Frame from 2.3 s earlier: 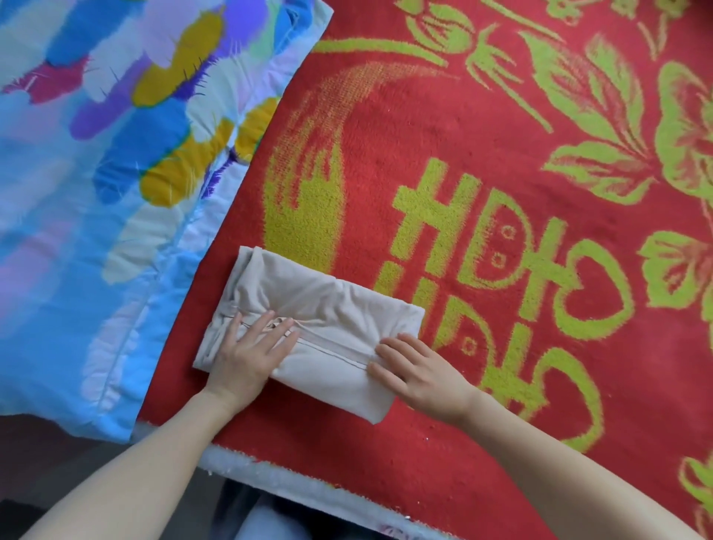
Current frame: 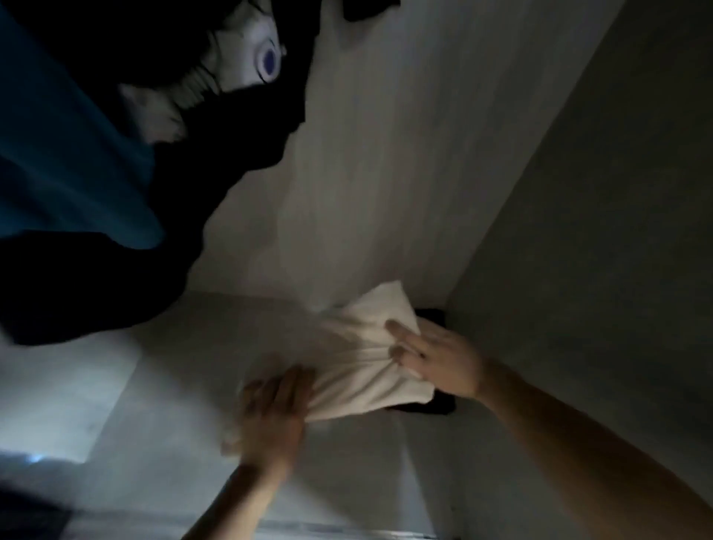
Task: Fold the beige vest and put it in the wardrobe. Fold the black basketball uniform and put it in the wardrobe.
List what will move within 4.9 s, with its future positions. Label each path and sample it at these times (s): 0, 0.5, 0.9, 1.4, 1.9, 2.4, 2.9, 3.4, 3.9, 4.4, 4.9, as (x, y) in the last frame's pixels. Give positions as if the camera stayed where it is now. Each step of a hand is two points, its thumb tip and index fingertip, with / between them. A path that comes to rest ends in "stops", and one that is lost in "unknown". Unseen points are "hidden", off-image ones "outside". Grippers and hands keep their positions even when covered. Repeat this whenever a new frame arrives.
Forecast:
beige vest: (348, 362) (407, 336) (407, 336) (407, 336) hidden hidden hidden hidden hidden hidden hidden
left hand: (298, 416)/(311, 380) (358, 447)/(358, 402) (354, 441)/(350, 383) unknown
right hand: (395, 347)/(397, 355) (442, 412)/(422, 377) (478, 433)/(461, 389) unknown

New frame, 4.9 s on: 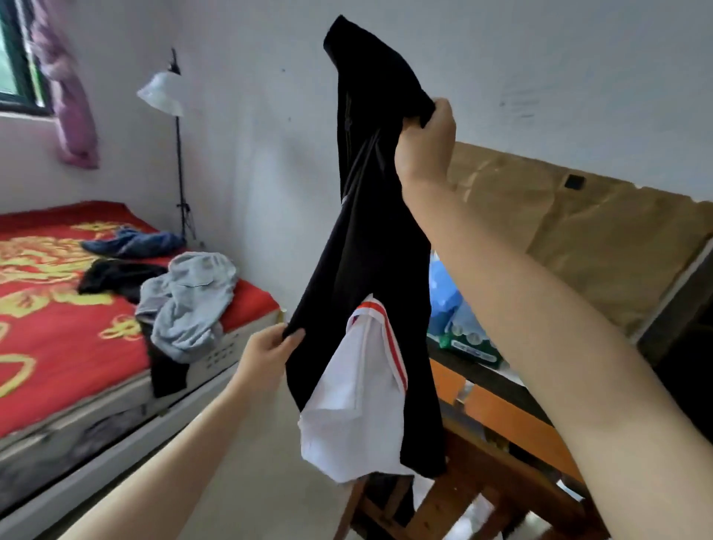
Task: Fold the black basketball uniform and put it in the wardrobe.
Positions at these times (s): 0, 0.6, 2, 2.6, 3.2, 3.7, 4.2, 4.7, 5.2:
black basketball jersey with white sleeves: (368, 278) outside outside outside outside outside outside outside outside
left hand: (300, 334)/(301, 350) outside outside outside outside outside outside outside outside
right hand: (413, 114)/(412, 111) (155, 176)/(159, 180) outside outside outside outside outside/(8, 187) outside outside

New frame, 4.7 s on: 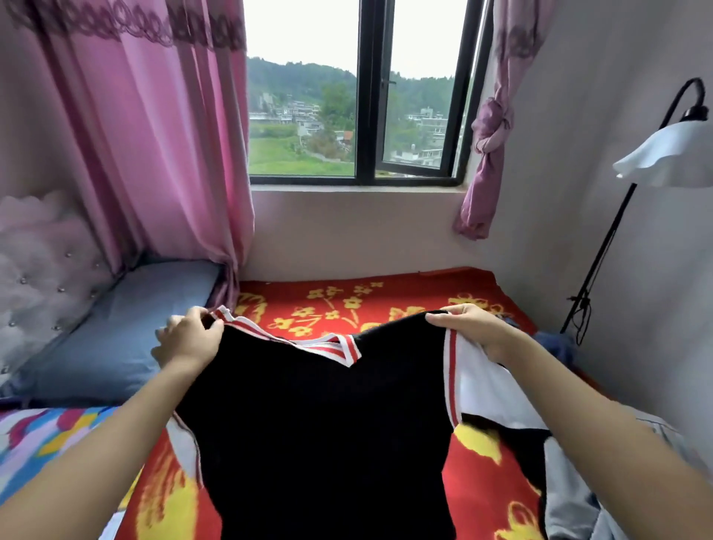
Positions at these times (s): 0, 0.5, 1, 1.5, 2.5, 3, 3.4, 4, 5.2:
black basketball jersey with white sleeves: (329, 434) (346, 492) (278, 496) outside (158, 487) (211, 518) outside (304, 477) (326, 505)
left hand: (218, 318)/(206, 321) (318, 401)/(308, 429) (243, 413)/(268, 401) (11, 395)/(36, 393) outside (60, 344)/(16, 350) (170, 422)/(151, 435) (229, 381)/(212, 400) outside
right hand: (423, 319)/(419, 326) (296, 411)/(294, 409) (323, 456)/(316, 410) (159, 505)/(141, 494) (307, 335)/(321, 337) (430, 312)/(477, 316) (411, 408)/(456, 399) (379, 360)/(396, 378) outside

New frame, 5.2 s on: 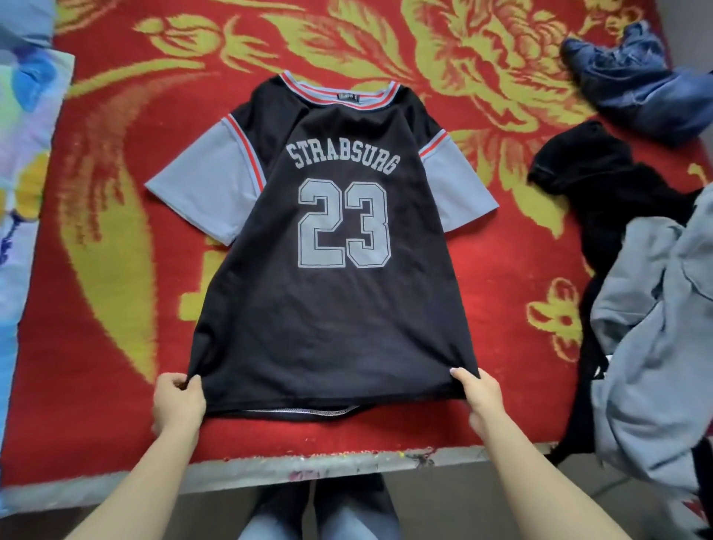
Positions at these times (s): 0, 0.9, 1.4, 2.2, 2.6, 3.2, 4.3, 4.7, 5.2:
black basketball jersey with white sleeves: (334, 256) (350, 294) (343, 286) (356, 271) (356, 254) (341, 270) (319, 233) (343, 259) (349, 248)
left hand: (194, 381)/(187, 380) (260, 381)/(234, 359) (328, 291)/(308, 265) (342, 278)/(332, 243) (335, 274)/(330, 249) (203, 241)/(198, 262) (210, 154)/(203, 155) (289, 236)/(270, 206) (280, 203)/(275, 183)
right hand: (449, 373)/(452, 369) (461, 332)/(477, 322) (467, 226)/(477, 238) (536, 187)/(539, 181) (390, 221)/(389, 219) (357, 250)/(368, 225) (344, 256)/(361, 233) (377, 238)/(379, 217) (418, 197)/(423, 176)

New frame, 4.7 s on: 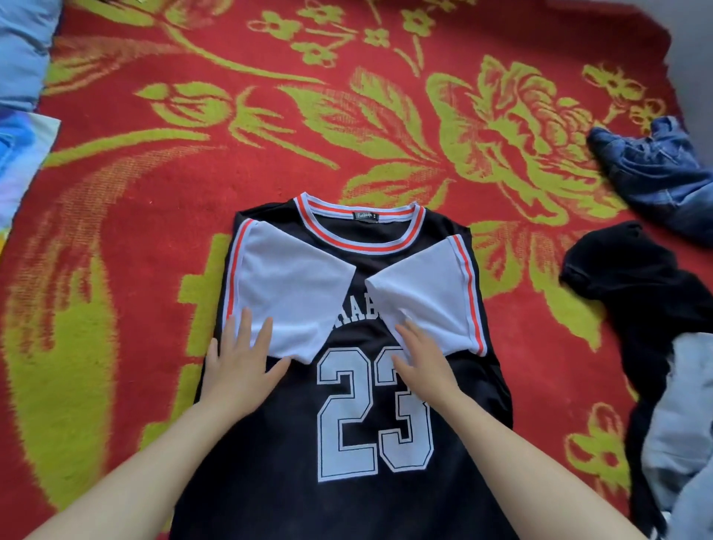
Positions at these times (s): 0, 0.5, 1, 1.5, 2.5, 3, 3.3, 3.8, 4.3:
black basketball jersey with white sleeves: (351, 379) (358, 363) (352, 324) (353, 310) (357, 425) (357, 430) (356, 424) (368, 428) (361, 458)
left hand: (288, 350)/(267, 308) (279, 305)/(276, 277) (244, 240)/(258, 197) (240, 259)/(250, 208) (200, 425)/(215, 418) (248, 356)/(253, 315) (228, 324)/(235, 316) (219, 347)/(216, 336) (277, 400)/(235, 406)
right hand: (393, 351)/(395, 321) (441, 301)/(447, 275) (452, 247)/(445, 210) (437, 257)/(441, 207) (509, 424)/(494, 415) (460, 333)/(458, 306) (466, 326)/(471, 320) (515, 328)/(521, 328) (464, 385)/(478, 387)

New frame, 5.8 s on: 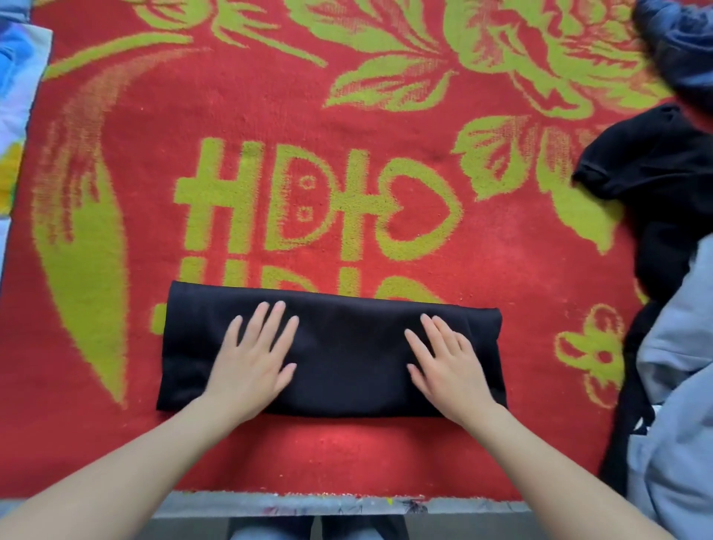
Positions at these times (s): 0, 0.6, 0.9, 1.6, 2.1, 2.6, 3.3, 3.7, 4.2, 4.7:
black basketball jersey with white sleeves: (332, 352) (333, 351) (332, 352) (216, 369) (242, 345) (246, 345) (45, 383) hidden hidden hidden
left hand: (288, 363)/(280, 330) (271, 324)/(249, 294) (293, 370)/(272, 369) (143, 385)/(106, 349) (237, 452)/(232, 369) (239, 421)/(235, 353) outside/(4, 386) unknown
right hand: (416, 372)/(416, 342) (481, 327)/(511, 310) (467, 331)/(502, 330) (190, 309)/(238, 276) (312, 463)/(296, 383) (292, 368)/(290, 370) (194, 335)/(102, 357) unknown

